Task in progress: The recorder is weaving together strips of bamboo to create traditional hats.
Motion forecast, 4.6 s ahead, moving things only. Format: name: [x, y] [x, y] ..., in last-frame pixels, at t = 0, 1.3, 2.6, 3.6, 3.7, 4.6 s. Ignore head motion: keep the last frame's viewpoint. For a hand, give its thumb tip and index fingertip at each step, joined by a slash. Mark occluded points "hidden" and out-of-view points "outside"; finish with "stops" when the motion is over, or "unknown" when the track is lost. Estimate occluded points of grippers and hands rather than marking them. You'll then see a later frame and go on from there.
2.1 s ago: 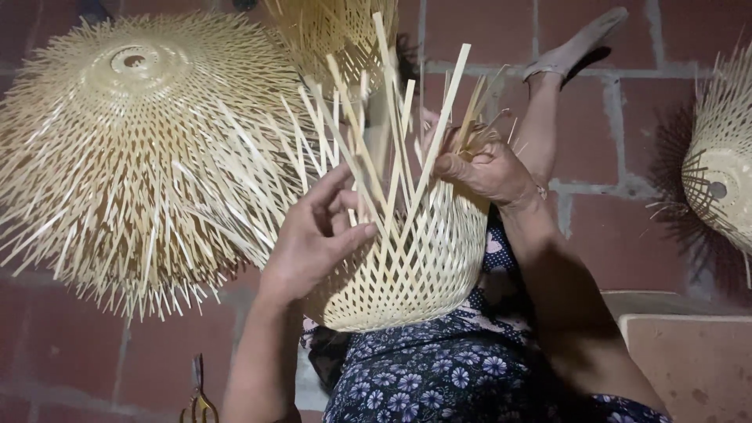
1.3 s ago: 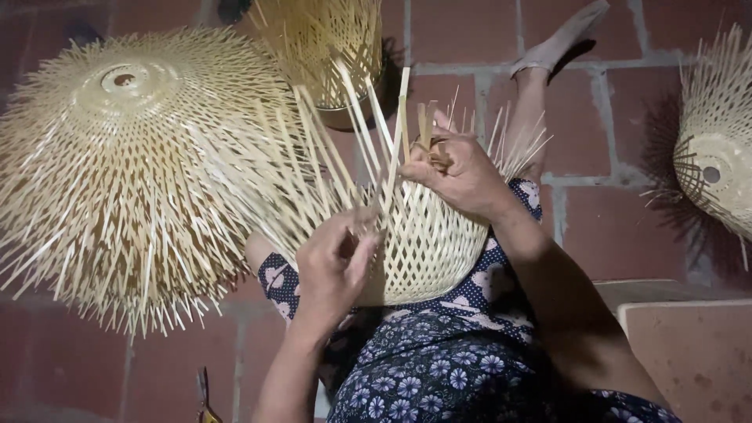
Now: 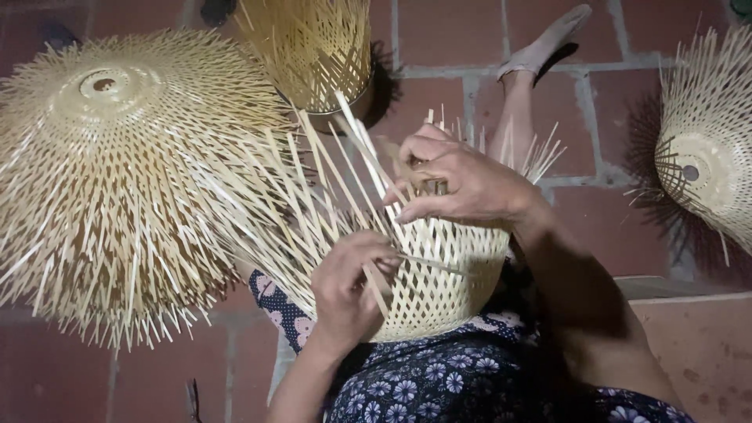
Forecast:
left hand: [397, 252]/[390, 249] [403, 253]/[402, 253] [426, 254]/[420, 242] [360, 232]/[332, 192] [370, 237]/[335, 192] [411, 262]/[404, 256]
right hand: [401, 222]/[396, 204] [391, 225]/[398, 210] [393, 211]/[394, 189] [394, 193]/[403, 177] [394, 196]/[402, 175] [387, 222]/[398, 201]

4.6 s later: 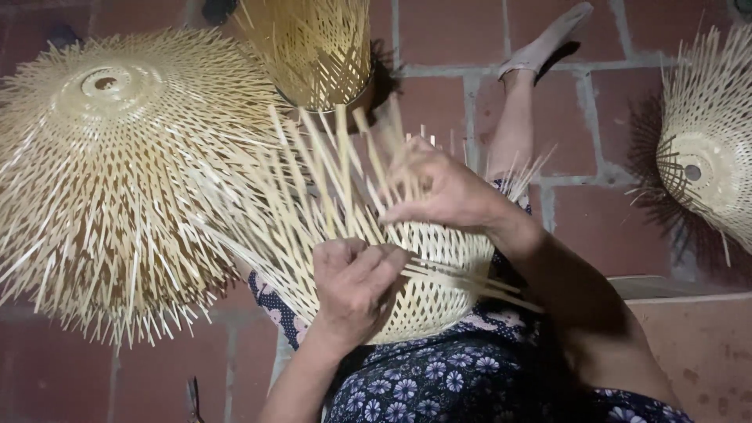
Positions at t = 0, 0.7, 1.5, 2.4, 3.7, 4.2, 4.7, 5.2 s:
left hand: [410, 260]/[403, 254] [395, 244]/[384, 238] [416, 257]/[416, 252] [355, 237]/[326, 202] [402, 254]/[403, 244] [423, 264]/[417, 246] [415, 255]/[412, 245] [410, 251]/[407, 244]
right hand: [386, 221]/[398, 200] [406, 227]/[404, 208] [394, 220]/[400, 202] [413, 186]/[417, 180] [403, 191]/[404, 184] [405, 197]/[400, 182] [398, 214]/[402, 200] [397, 195]/[409, 172]

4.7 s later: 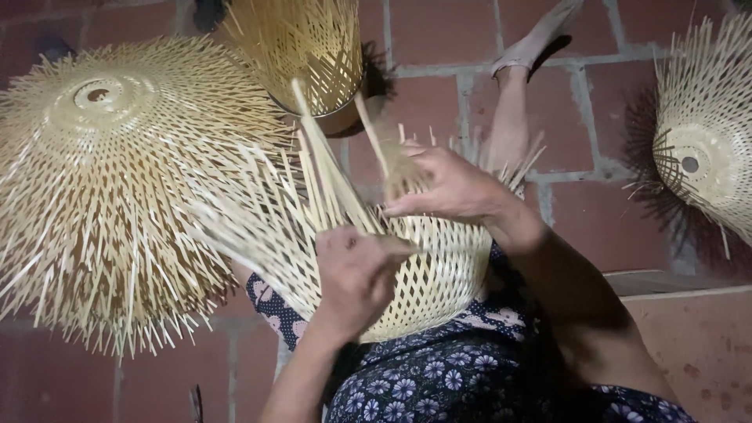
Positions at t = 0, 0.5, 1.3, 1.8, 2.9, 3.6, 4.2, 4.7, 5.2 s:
left hand: [410, 257]/[407, 247] [404, 253]/[401, 247] [403, 250]/[401, 244] [385, 259]/[385, 256] [400, 245]/[381, 226] [354, 230]/[330, 192] [364, 238]/[348, 217] [381, 249]/[368, 235] [401, 253]/[397, 252]
right hand: [392, 216]/[396, 203] [391, 198]/[402, 175] [402, 225]/[403, 213] [394, 187]/[405, 190] [402, 221]/[401, 203] [392, 181]/[401, 176] [389, 178]/[399, 173] [387, 182]/[400, 179] [393, 197]/[397, 181]

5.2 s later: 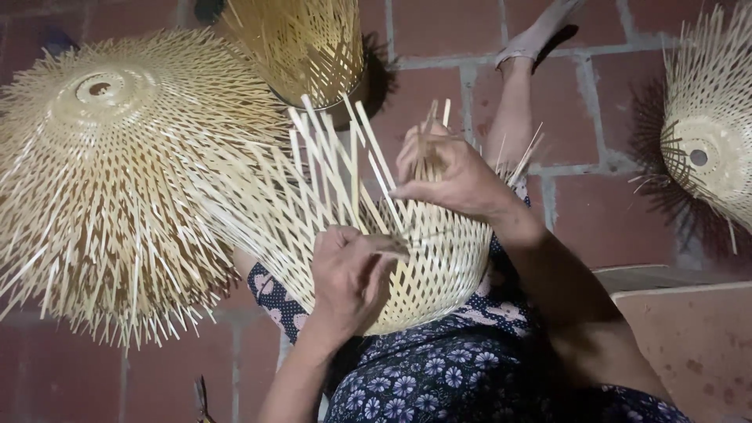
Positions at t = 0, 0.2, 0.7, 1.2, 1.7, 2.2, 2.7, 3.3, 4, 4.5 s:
left hand: [402, 254]/[399, 253] [409, 254]/[407, 252] [390, 249]/[381, 239] [389, 247]/[380, 240] [416, 254]/[415, 250] [392, 243]/[378, 236] [392, 249]/[388, 236] [375, 253]/[358, 202] [396, 258]/[381, 237] [386, 249]/[379, 237]
right hand: [395, 197]/[400, 180] [393, 209]/[397, 196] [398, 197]/[402, 183] [398, 173]/[397, 156] [392, 214]/[397, 192] [398, 195]/[404, 180] [388, 203]/[395, 185] [382, 212]/[393, 203] [384, 224]/[385, 211] [396, 239]/[397, 228]

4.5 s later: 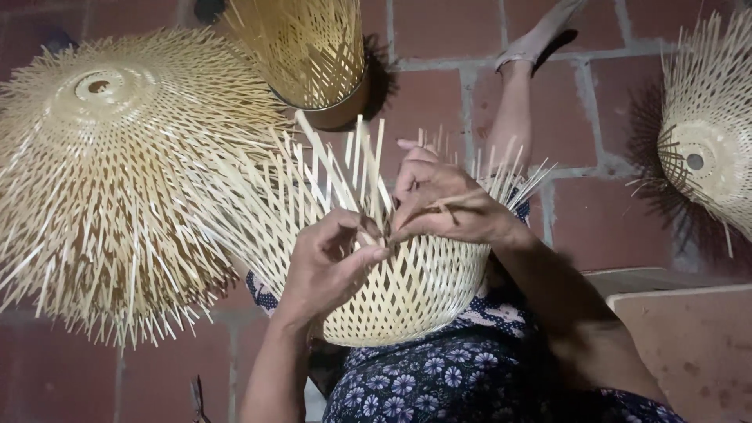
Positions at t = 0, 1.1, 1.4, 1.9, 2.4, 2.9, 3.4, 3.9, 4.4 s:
partly woven bamboo hat: [371, 258] [379, 257] [381, 258] [373, 258] [371, 243] [370, 245] [366, 252] stops
left hand: [387, 249]/[380, 238] [399, 240]/[398, 232] [412, 250]/[403, 235] [372, 235]/[366, 214] [406, 344]/[370, 267] [405, 335]/[363, 257] [352, 224]/[329, 173] [371, 249]/[371, 248] [363, 227]/[355, 216]
right hand: [397, 240]/[398, 229] [380, 205]/[381, 143] [383, 210]/[382, 180] [381, 210]/[388, 196] [382, 194]/[384, 196] [378, 208]/[392, 201] [377, 212]/[380, 204] [379, 201]/[383, 193] [373, 212]/[379, 202]

